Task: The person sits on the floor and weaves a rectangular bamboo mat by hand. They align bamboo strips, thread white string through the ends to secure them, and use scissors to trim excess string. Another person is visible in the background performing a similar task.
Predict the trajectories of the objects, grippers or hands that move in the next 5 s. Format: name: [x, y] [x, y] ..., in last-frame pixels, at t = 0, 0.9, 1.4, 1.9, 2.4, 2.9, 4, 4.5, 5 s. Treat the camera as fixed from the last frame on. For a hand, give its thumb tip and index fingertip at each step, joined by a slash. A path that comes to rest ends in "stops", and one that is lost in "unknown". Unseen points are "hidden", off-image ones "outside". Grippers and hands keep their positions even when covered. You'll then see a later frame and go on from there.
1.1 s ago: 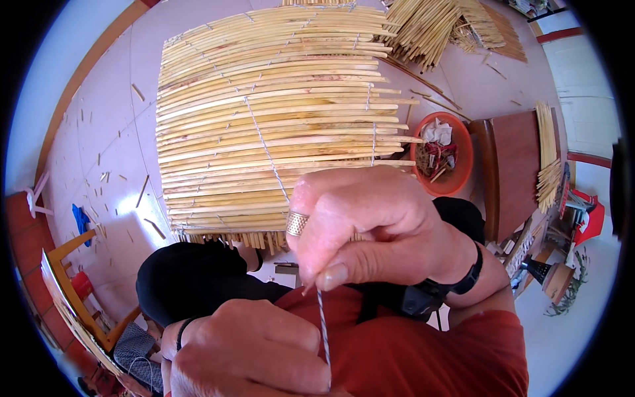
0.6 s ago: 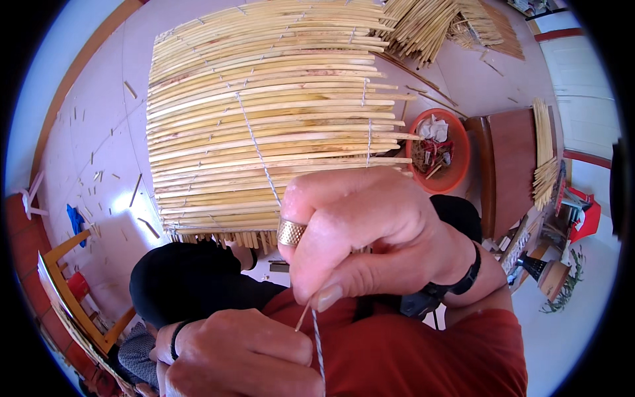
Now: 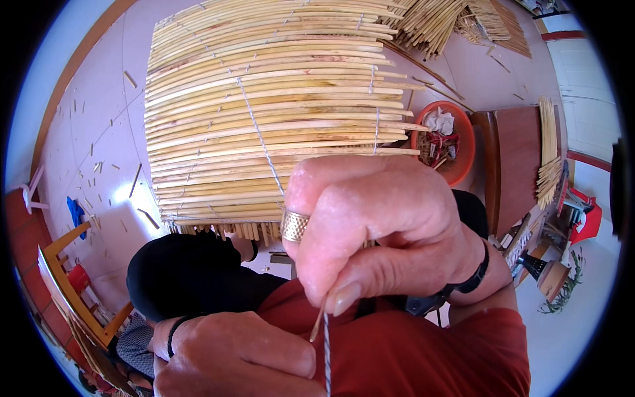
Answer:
white twisted string: [281, 189] [285, 168] [278, 180] [275, 171] [278, 185] [279, 150] [277, 178] [290, 176] [281, 182]
metal sewing needle: [319, 320] [319, 231] [301, 306] [289, 318] [285, 324] [321, 212] [311, 301] [314, 290] [315, 310]
left hand: [301, 396]/outside [341, 345]/[342, 338] outside outside outside [271, 195]/[260, 194] [270, 384]/[300, 385] outside outside
right hand: [331, 326]/[322, 291] [324, 213]/[319, 210] [319, 303]/[322, 281] [313, 303]/[310, 284] [302, 299]/[301, 283] [340, 183]/[331, 197] [323, 298]/[330, 275] [332, 293]/[330, 269] [330, 303]/[331, 278]

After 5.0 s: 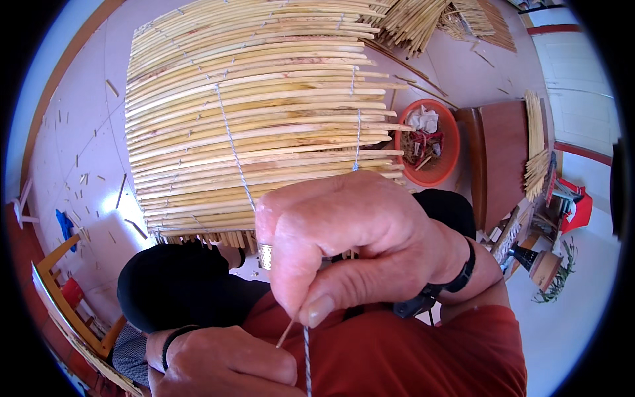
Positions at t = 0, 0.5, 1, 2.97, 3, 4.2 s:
white twisted string: [251, 201] [244, 172] [265, 225] [336, 145] [340, 151] [477, 266]
metal sewing needle: [288, 330] [301, 312] [314, 294] [504, 101] [509, 102] [515, 248]
left hand: outside outside [93, 223]/[82, 129] [267, 132]/[266, 133] [276, 137]/[276, 138] [376, 328]/[396, 294]
right hand: [300, 324]/[303, 297] [270, 289]/[275, 272] [319, 295]/[319, 275] [507, 128]/[481, 148] [508, 128]/[484, 151] [500, 296]/[505, 240]

